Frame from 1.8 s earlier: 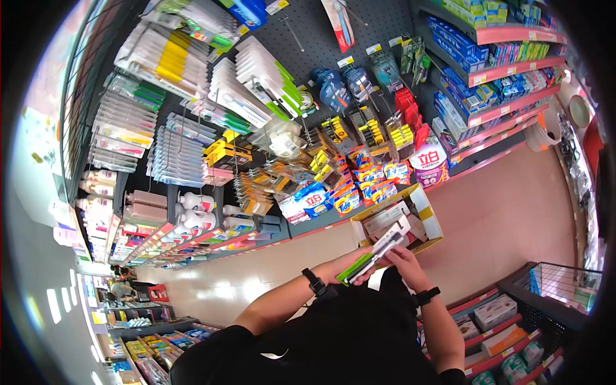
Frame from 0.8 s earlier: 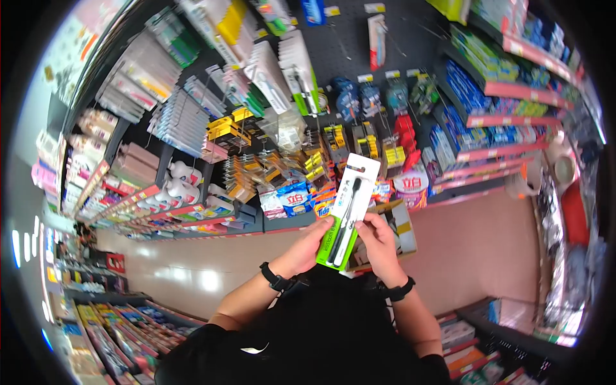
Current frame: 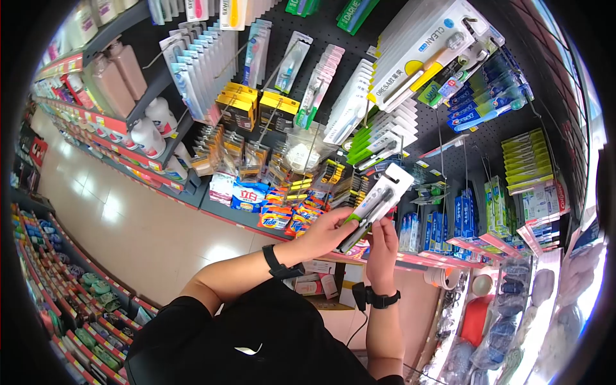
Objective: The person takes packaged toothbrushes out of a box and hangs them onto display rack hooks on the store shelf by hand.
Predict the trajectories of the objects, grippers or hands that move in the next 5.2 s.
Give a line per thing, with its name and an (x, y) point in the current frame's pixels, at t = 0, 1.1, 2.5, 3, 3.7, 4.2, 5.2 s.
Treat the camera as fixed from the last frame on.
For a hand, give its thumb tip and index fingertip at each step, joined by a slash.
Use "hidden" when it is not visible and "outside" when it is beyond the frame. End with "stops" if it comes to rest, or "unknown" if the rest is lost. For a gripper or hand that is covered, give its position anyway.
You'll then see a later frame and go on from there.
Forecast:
green and white toothbrush pack: (376, 206) (385, 179) (380, 142) stops
green and white toothbrush pack: hidden hidden hidden (312, 266) (312, 266) (312, 266) (329, 289)
left hand: (357, 224)/(364, 215) (365, 193)/(371, 190) (370, 147)/(367, 148) (321, 227)/(319, 228) (306, 285)/(303, 284) (308, 291)/(310, 290) (324, 300)/(333, 274)
right hand: (376, 224)/(370, 221) (384, 195)/(378, 190) (385, 152)/(382, 151) (353, 233)/(351, 230) (318, 304)/(317, 302) (318, 287)/(321, 283) (355, 296)/(355, 293)

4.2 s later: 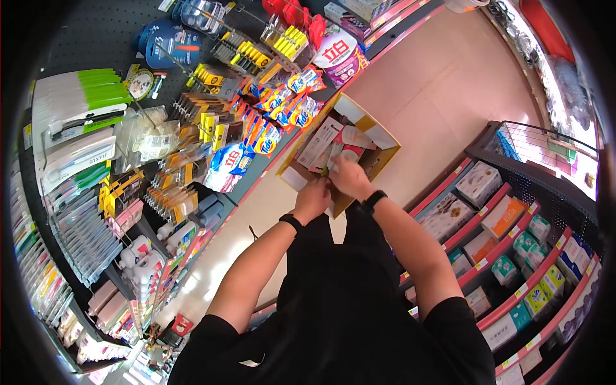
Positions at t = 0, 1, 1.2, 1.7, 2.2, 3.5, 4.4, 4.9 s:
green and white toothbrush pack: (320, 143) (334, 174) (333, 179) (300, 237) (275, 215) (96, 147) (87, 127) (87, 127)
left hand: (328, 190)/(329, 185) (336, 198)/(309, 162) (345, 218)/(329, 181) (288, 280)/(333, 256) (271, 272)/(284, 257) (98, 186)/(96, 171) (173, 175)/(167, 168) (287, 216)/(289, 211)
right hand: (333, 172)/(333, 162) (349, 172)/(345, 167) (360, 188)/(354, 177) (330, 276)/(317, 271) (294, 251)/(283, 243) (95, 150)/(100, 147) (169, 118)/(173, 110) (344, 201)/(345, 195)

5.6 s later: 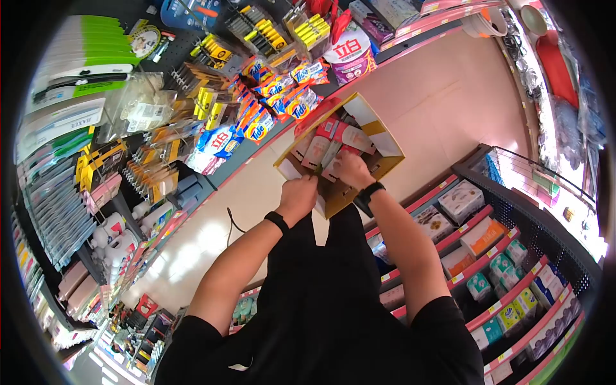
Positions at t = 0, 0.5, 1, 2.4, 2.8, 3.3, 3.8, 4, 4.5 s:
red and white toothbrush pack: (354, 138) (336, 140) (320, 157) (321, 303) (334, 282) hidden hidden hidden hidden
left hand: (313, 189)/(313, 186) (321, 181)/(319, 176) (316, 168)/(310, 157) (314, 315)/(304, 293) (329, 298)/(326, 278) outside outside outside outside
right hand: (335, 163)/(338, 157) (349, 138)/(352, 129) (336, 160)/(334, 154) (355, 287)/(346, 279) (365, 261)/(355, 243) outside outside outside outside

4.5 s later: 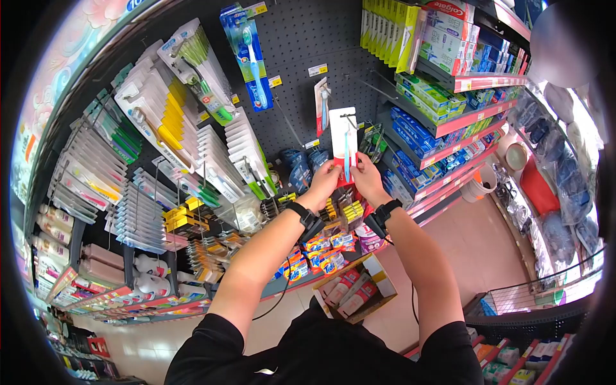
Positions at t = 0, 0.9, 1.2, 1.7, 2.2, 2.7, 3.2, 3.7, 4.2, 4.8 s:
red and white toothbrush pack: (345, 146) (323, 114) stops
left hand: (341, 166)/(343, 165) (321, 146)/(321, 133) (336, 224)/(341, 219) (328, 308)/(328, 307) (329, 308)/(330, 306) (329, 307)/(329, 305) (329, 307)/(329, 305) (336, 315)/(338, 293) (347, 312)/(354, 313) (345, 329)/(347, 311)
right hand: (352, 168)/(354, 156) (333, 137)/(342, 124) (348, 211)/(348, 211) (353, 312)/(353, 312) (347, 307)/(346, 307) (359, 288)/(369, 280) (357, 295)/(358, 293) (372, 297)/(370, 296) (363, 315)/(359, 309) (388, 307)/(402, 281)

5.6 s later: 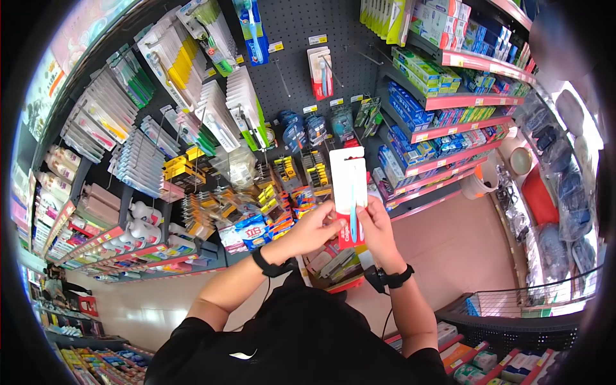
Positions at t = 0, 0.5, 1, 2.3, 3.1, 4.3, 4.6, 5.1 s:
red and white toothbrush pack: (349, 196) (347, 127) (344, 114) hidden hidden hidden hidden (322, 80)
red and white toothbrush pack: (325, 255) (325, 255) (325, 255) (325, 255) (325, 255) (320, 255) (330, 248) (333, 244)
left hand: (343, 222)/(347, 211) (339, 139)/(342, 137) (331, 121)/(331, 123) (302, 248)/(303, 248) (302, 261)/(300, 262) (302, 260)/(302, 257) (308, 256)/(309, 256) (321, 252)/(329, 250)
right hand: (359, 209)/(356, 199) (353, 131)/(351, 127) (344, 118)/(341, 117) (337, 257)/(336, 259) (321, 266)/(320, 270) (336, 257)/(334, 253) (342, 255)/(343, 254) (343, 254)/(339, 250)

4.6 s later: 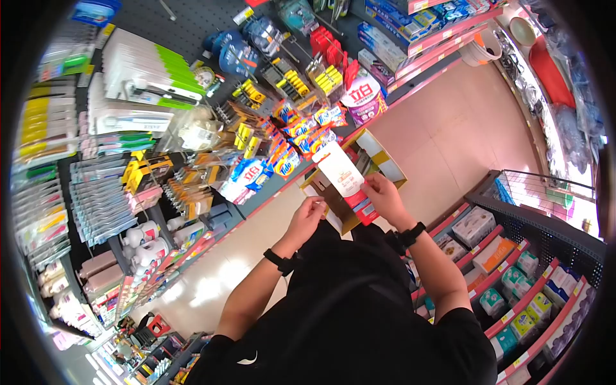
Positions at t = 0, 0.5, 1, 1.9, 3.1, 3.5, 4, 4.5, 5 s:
red and white toothbrush pack: (346, 181) (351, 199) (352, 205) (355, 207) (292, 15) (284, 6) outside outside outside
left hand: (323, 205)/(323, 200) (340, 222)/(350, 208) (364, 243)/(342, 211) (345, 239)/(347, 222) (281, 42)/(290, 32) (274, 32)/(280, 25) (253, 5)/(262, 4) (282, 73)/(288, 65) (322, 214)/(321, 210)
right hand: (364, 186)/(364, 182) (371, 208)/(363, 202) (374, 229)/(362, 222) (374, 231)/(364, 223) (314, 30)/(307, 9) (300, 22)/(296, 7) outside (294, 34)/(293, 21) (362, 209)/(362, 211)

